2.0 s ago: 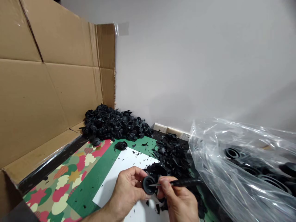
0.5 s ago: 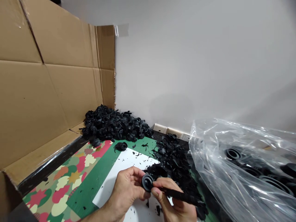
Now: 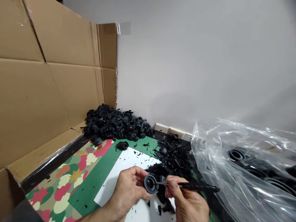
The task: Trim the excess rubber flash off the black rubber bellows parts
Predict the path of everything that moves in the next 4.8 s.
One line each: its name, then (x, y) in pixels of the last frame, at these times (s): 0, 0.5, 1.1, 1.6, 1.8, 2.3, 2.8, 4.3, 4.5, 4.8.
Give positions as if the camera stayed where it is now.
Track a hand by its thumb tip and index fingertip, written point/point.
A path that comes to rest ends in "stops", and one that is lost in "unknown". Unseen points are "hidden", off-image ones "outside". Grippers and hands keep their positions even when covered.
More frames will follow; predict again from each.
black-handled metal tweezers: (187, 186) (182, 190) (179, 193) (176, 188) (184, 184) (188, 185) (180, 193) (188, 181) (186, 180) (184, 181)
left hand: (151, 197)/(148, 179) (150, 196)/(148, 179) (150, 196)/(148, 179) (152, 200)/(147, 181) (151, 198)/(148, 179) (150, 194)/(147, 178) (150, 195)/(147, 179) (150, 193)/(147, 178) (148, 193)/(145, 177) (147, 192)/(145, 176)
right hand: (168, 179)/(167, 183) (162, 184)/(162, 185) (157, 187)/(157, 186) (158, 185)/(156, 190) (167, 180)/(165, 185) (169, 180)/(168, 182) (156, 187)/(157, 187) (178, 177)/(173, 186) (176, 178)/(169, 181) (174, 178)/(168, 183)

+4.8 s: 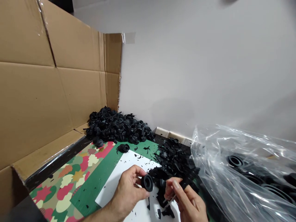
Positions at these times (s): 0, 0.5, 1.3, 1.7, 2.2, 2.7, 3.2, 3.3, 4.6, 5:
black-handled metal tweezers: (184, 184) (174, 185) (167, 185) (167, 185) (166, 185) (166, 183) (166, 184) (165, 185) (166, 188) (177, 183)
left hand: (148, 194)/(146, 178) (148, 195)/(147, 179) (152, 188)/(150, 175) (150, 187)/(149, 175) (151, 186)/(150, 174) (152, 186)/(150, 174) (150, 172)/(145, 175) (149, 170)/(143, 179) (148, 195)/(157, 182) (150, 188)/(152, 174)
right hand: (175, 181)/(169, 186) (164, 184)/(159, 187) (157, 184)/(153, 187) (157, 184)/(153, 184) (156, 183)/(152, 184) (156, 183)/(152, 183) (154, 184)/(153, 182) (151, 186)/(152, 182) (157, 183)/(156, 191) (165, 182)/(165, 192)

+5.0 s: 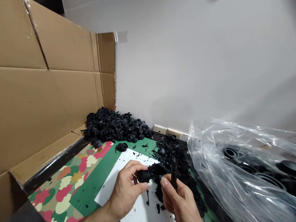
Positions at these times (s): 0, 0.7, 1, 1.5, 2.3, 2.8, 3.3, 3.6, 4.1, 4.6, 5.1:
black-handled metal tweezers: (174, 178) (169, 184) (169, 185) (169, 184) (165, 184) (191, 181) (186, 191) (183, 191) (176, 186) (181, 184) (181, 189)
left hand: (147, 185)/(149, 171) (151, 191)/(151, 174) (149, 184)/(149, 174) (149, 184)/(149, 175) (147, 183)/(148, 180) (146, 184)/(148, 180) (144, 184)/(146, 181) (145, 182)/(146, 180) (149, 181)/(146, 180) (145, 182)/(145, 179) (146, 187)/(148, 180)
right hand: (161, 178)/(163, 187) (152, 181)/(153, 189) (155, 180)/(155, 188) (154, 181)/(154, 188) (151, 181)/(151, 188) (182, 177)/(171, 176) (165, 186)/(162, 183) (162, 187)/(160, 185) (164, 183)/(160, 190) (166, 180)/(164, 184) (162, 186)/(160, 185)

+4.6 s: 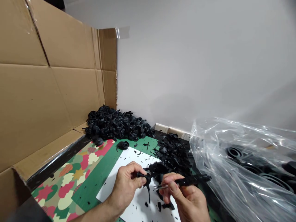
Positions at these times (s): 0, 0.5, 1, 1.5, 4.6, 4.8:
black-handled metal tweezers: (183, 183) (183, 188) (180, 192) (178, 183) (203, 169) (190, 177)
left hand: (146, 180)/(147, 177) (148, 185)/(149, 178) (150, 186)/(149, 179) (146, 183)/(147, 175) (142, 166)/(154, 164) (142, 170)/(153, 163)
right hand: (168, 179)/(166, 182) (164, 185)/(162, 184) (161, 187)/(158, 184) (165, 178)/(162, 182) (184, 161)/(172, 161) (172, 165)/(169, 165)

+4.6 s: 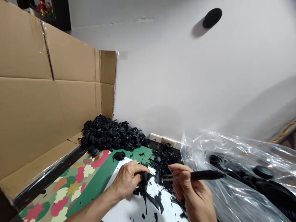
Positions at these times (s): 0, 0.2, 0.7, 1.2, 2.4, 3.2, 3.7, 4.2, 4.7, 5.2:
black-handled metal tweezers: (194, 176) (184, 185) (180, 194) (180, 183) (190, 176) (171, 183) (162, 186) (180, 177) (183, 178) (166, 183)
black rubber bellows part: (144, 179) (145, 179) (148, 180) (148, 179) (152, 186) (154, 179) (150, 189) (150, 179) (148, 178) (150, 175)
left hand: (141, 177)/(151, 174) (141, 181)/(151, 173) (151, 178)/(146, 171) (150, 177)/(145, 172) (154, 185)/(148, 180) (155, 180)/(149, 182) (150, 194)/(157, 188) (156, 191)/(151, 178) (151, 171)/(146, 168) (152, 173)/(143, 173)
right hand: (178, 169)/(168, 170) (169, 174)/(165, 174) (159, 182)/(159, 182) (170, 177)/(169, 180) (180, 172)/(179, 178) (159, 180)/(159, 179) (156, 182)/(156, 190) (175, 171)/(175, 179) (170, 173)/(168, 171) (156, 176)/(156, 175)

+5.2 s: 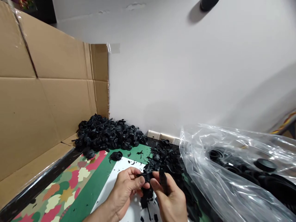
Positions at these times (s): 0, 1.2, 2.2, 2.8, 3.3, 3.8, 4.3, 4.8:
black-handled metal tweezers: (164, 184) (161, 181) (162, 186) (179, 182) (167, 187) (186, 172) (171, 183) (174, 183)
black rubber bellows part: (147, 177) (149, 188) (150, 186) (148, 188) (151, 188) (142, 200) (140, 181) (146, 180)
left hand: (148, 176)/(140, 174) (151, 191)/(145, 198) (156, 186)/(148, 194) (151, 199)/(149, 188) (155, 199)/(151, 177) (141, 194)/(148, 196) (141, 180)/(145, 174) (150, 194)/(150, 173)
right hand: (154, 178)/(153, 176) (152, 175)/(151, 186) (154, 181)/(156, 193) (168, 176)/(164, 176) (157, 181)/(154, 186) (173, 173)/(172, 179) (162, 178)/(159, 177) (162, 179)/(160, 180)

